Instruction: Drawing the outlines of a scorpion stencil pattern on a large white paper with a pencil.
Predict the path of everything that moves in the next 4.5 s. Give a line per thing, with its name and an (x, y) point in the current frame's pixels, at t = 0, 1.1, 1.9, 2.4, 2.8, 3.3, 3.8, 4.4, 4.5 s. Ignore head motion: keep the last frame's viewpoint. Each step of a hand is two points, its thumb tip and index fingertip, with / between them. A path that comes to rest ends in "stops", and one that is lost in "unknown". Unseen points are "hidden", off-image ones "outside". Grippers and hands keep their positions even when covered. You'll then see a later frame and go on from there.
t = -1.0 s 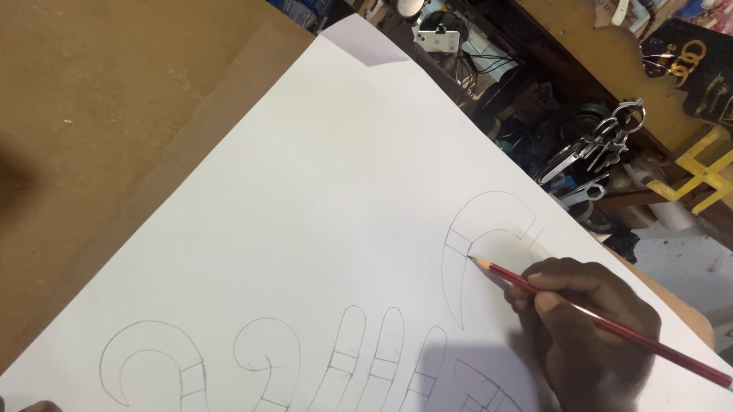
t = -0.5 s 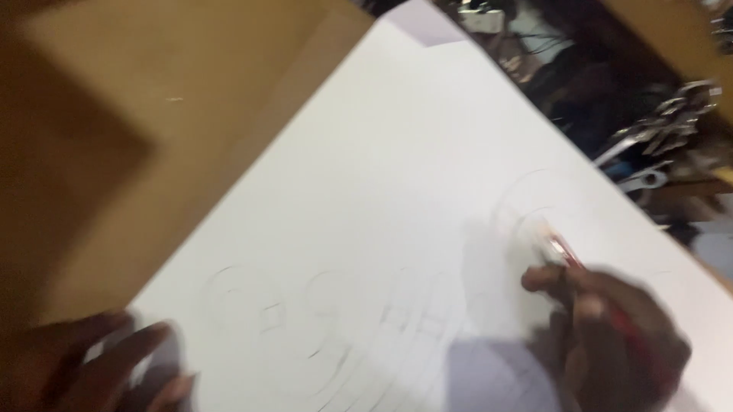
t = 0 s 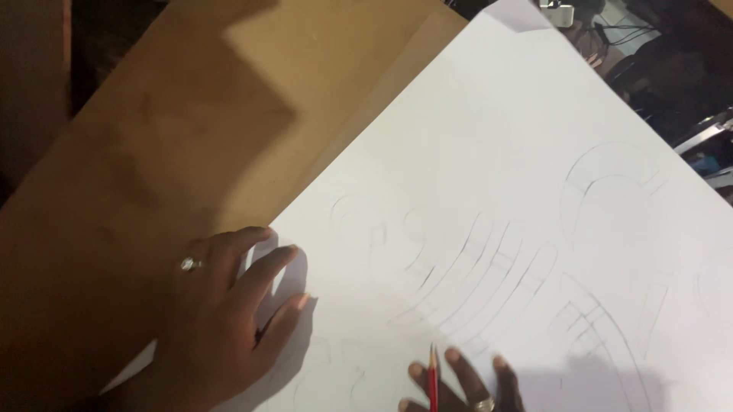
red pencil: (434, 383) (532, 280) (539, 261) (530, 255) (525, 249) (517, 248) stops
large white paper with scorpion drawing: (493, 246) (474, 180) stops
left hand: (299, 301)/(290, 252) (313, 351)/(301, 294) (320, 343)/(306, 300) (324, 352)/(309, 297) (322, 350)/(309, 297) (322, 342)/(307, 298) (322, 352)/(308, 298) (320, 347)/(306, 299) (322, 360)/(307, 300)
right hand: outside/(413, 387) (462, 270)/(453, 256) (463, 257)/(469, 254) (470, 255)/(470, 251) (470, 250)/(468, 243) (466, 247)/(465, 243) stops

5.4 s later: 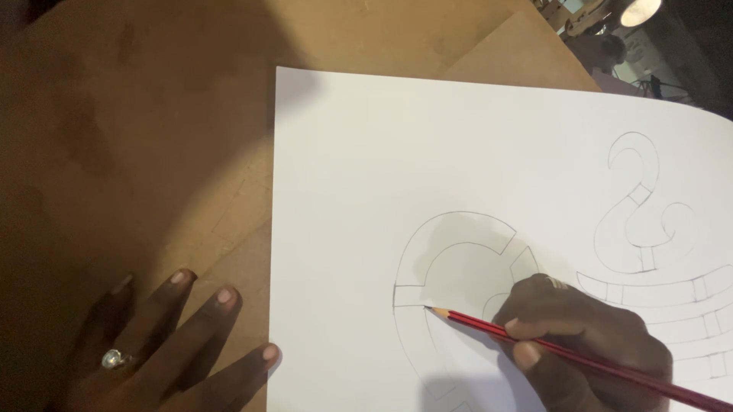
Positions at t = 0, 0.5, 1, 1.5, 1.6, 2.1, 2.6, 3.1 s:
red pencil: (578, 359) (575, 362) (579, 358) (580, 359) (580, 360) (583, 364) (589, 361) (567, 370)
left hand: outside/(262, 345) outside/(264, 342) outside/(263, 344) outside/(262, 341) (261, 408)/(264, 338) outside/(262, 338) (264, 411)/(263, 337) (253, 377)/(264, 344)
right hand: (521, 334)/(513, 327) (512, 331)/(513, 327) (519, 332)/(515, 328) (525, 327)/(518, 326) (523, 331)/(516, 331) (521, 342)/(515, 338) (529, 334)/(521, 334) (564, 339)/(547, 321)

